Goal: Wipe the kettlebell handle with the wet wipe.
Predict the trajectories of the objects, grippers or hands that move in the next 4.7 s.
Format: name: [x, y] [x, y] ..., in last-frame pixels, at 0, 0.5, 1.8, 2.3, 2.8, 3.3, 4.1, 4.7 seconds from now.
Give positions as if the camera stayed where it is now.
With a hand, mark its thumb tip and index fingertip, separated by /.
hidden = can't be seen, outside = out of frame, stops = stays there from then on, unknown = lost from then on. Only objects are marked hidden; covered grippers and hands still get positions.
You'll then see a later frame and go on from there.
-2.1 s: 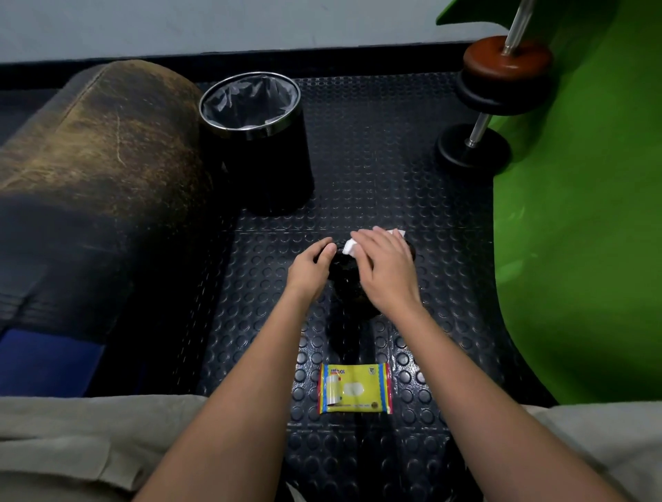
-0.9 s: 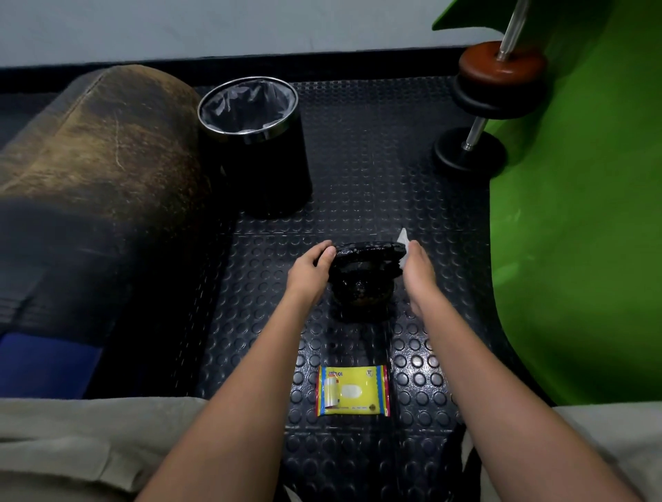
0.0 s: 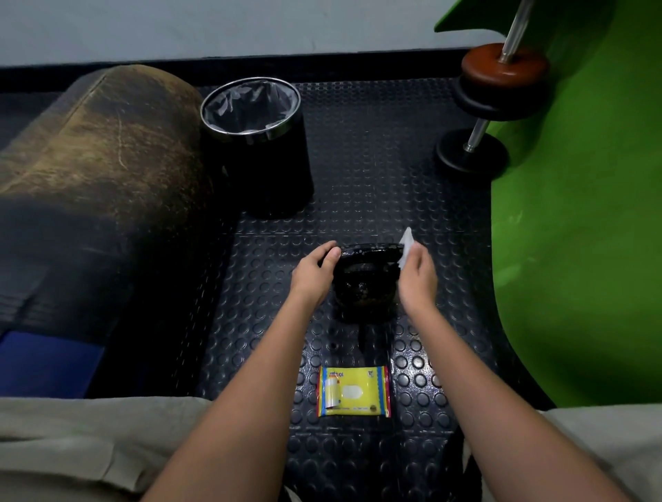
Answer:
white wet wipe: [407, 246] [361, 246] [402, 258] [377, 244] [377, 250] [394, 249] [400, 250] [366, 251]
right hand: [416, 246]/[401, 247] [368, 246]/[360, 241] [418, 244]/[400, 251] [375, 249]/[371, 245] [392, 235]/[384, 239] [410, 236]/[400, 246] [412, 241]/[399, 242] [372, 244]/[364, 239]

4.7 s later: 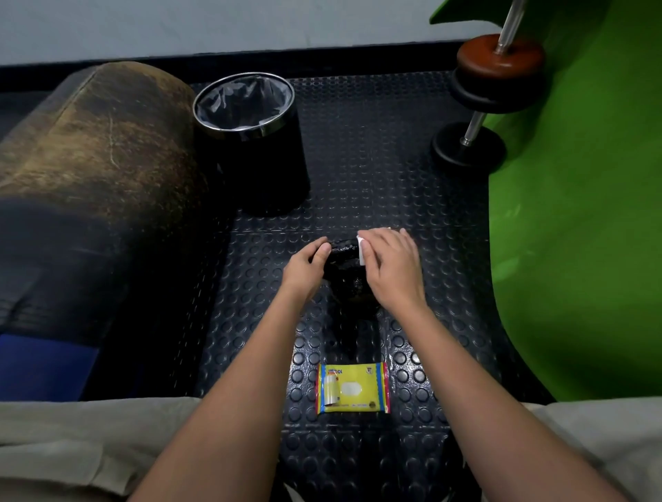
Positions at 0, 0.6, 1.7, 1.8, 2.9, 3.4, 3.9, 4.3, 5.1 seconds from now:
white wet wipe: [363, 247] [390, 240] [368, 246] [380, 246] [399, 240] [387, 250] [369, 244] [402, 247] [407, 268]
right hand: [368, 240]/[361, 235] [404, 233]/[389, 235] [375, 240]/[367, 235] [390, 241]/[381, 236] [414, 237]/[400, 240] [400, 241]/[390, 233] [380, 237]/[370, 235] [414, 242]/[400, 240] [414, 254]/[399, 255]

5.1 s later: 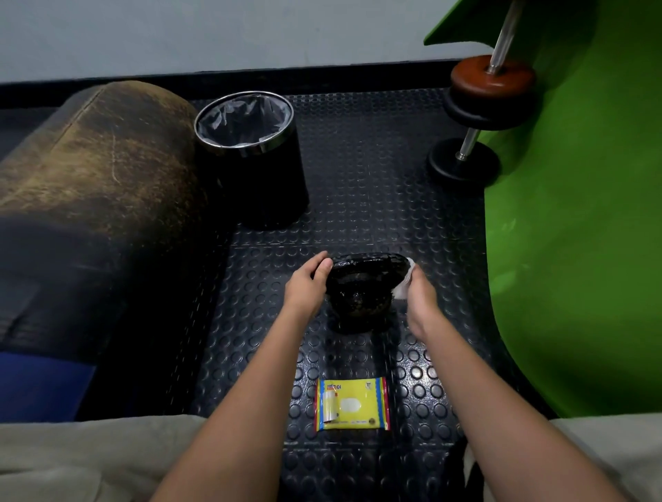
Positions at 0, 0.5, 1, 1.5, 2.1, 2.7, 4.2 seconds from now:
white wet wipe: [404, 282] [380, 254] [385, 271] [359, 266] [352, 261] [394, 257] [396, 265]
right hand: [412, 268]/[396, 269] [393, 247]/[377, 251] [384, 247]/[387, 267] [364, 246]/[371, 265] [361, 242]/[364, 266] [407, 252]/[391, 261] [405, 268]/[407, 250]

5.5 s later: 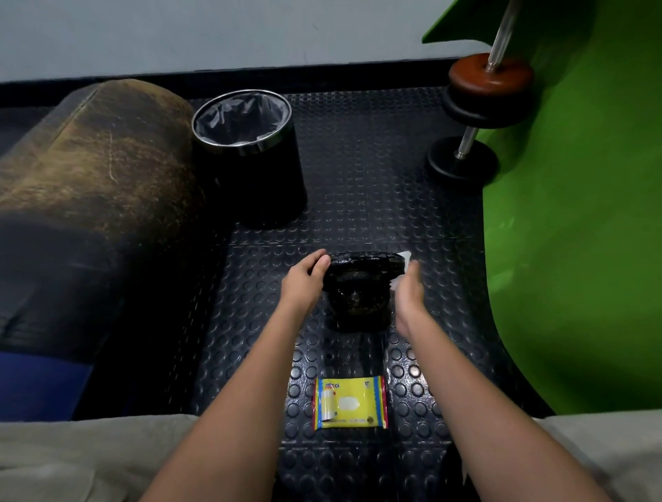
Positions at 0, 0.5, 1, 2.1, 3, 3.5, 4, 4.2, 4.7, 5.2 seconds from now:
white wet wipe: [402, 266] [362, 255] [403, 274] [377, 263] [351, 260] [389, 259] [388, 256] [363, 257] [331, 257] [358, 254]
left hand: [327, 255]/[324, 248] [327, 257]/[325, 249] [328, 256]/[325, 248] [328, 255]/[325, 249] [325, 256]/[322, 249] [330, 255]/[326, 247] [313, 257]/[319, 250] [304, 262]/[315, 258] [295, 258]/[302, 253] [360, 256]/[356, 240]
right hand: [417, 263]/[408, 266] [360, 259]/[353, 249] [414, 267]/[399, 275] [390, 241]/[385, 269] [360, 240]/[362, 266] [402, 254]/[391, 249] [403, 254]/[392, 250] [374, 253]/[369, 246] [332, 255]/[331, 231] [390, 248]/[375, 251]

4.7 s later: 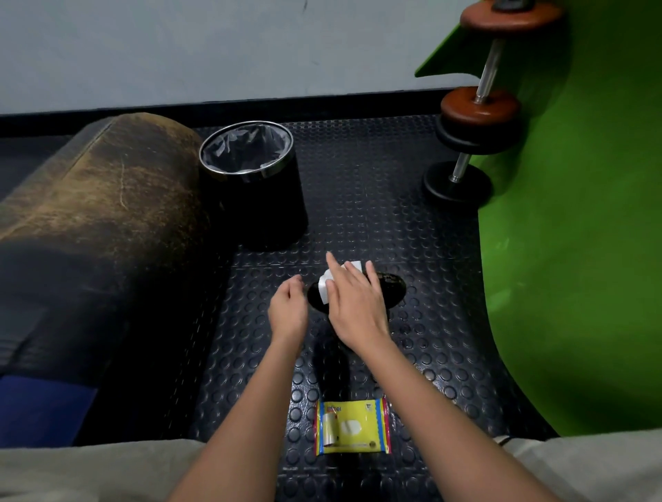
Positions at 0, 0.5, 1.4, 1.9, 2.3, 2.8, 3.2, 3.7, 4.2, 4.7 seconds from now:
white wet wipe: [331, 279] [357, 276] [369, 280] [334, 279] [361, 282] [354, 278] [334, 280] [366, 285] [335, 277] [355, 283]
left hand: [296, 281]/[303, 276] [359, 278]/[355, 263] [373, 283]/[364, 273] [328, 269]/[334, 289] [349, 268]/[349, 286] [345, 263]/[346, 285] [326, 269]/[329, 293] [356, 270]/[350, 286] [326, 273]/[331, 290] [343, 272]/[344, 280]
right hand: [332, 278]/[331, 254] [388, 270]/[374, 273] [397, 272]/[380, 273] [390, 269]/[373, 272] [393, 267]/[381, 276] [388, 266]/[388, 286] [383, 266]/[388, 286] [384, 266]/[387, 288] [383, 265]/[387, 286] [390, 271]/[393, 294]

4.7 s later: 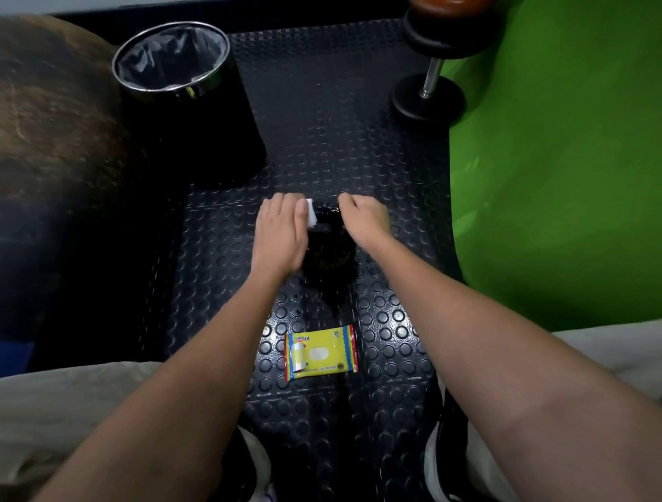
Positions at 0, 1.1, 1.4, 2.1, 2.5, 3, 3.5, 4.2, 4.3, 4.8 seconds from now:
white wet wipe: [310, 212] [279, 208] [309, 207] [295, 204] [321, 207] [284, 205] [274, 233] [328, 211] [321, 209] [279, 209]
left hand: [296, 201]/[300, 210] [267, 204]/[284, 218] [293, 198]/[298, 214] [281, 196]/[284, 220] [303, 204]/[304, 217] [269, 203]/[283, 208] [274, 220]/[291, 221] [320, 205]/[319, 202] [308, 203]/[309, 205] [270, 203]/[278, 221]

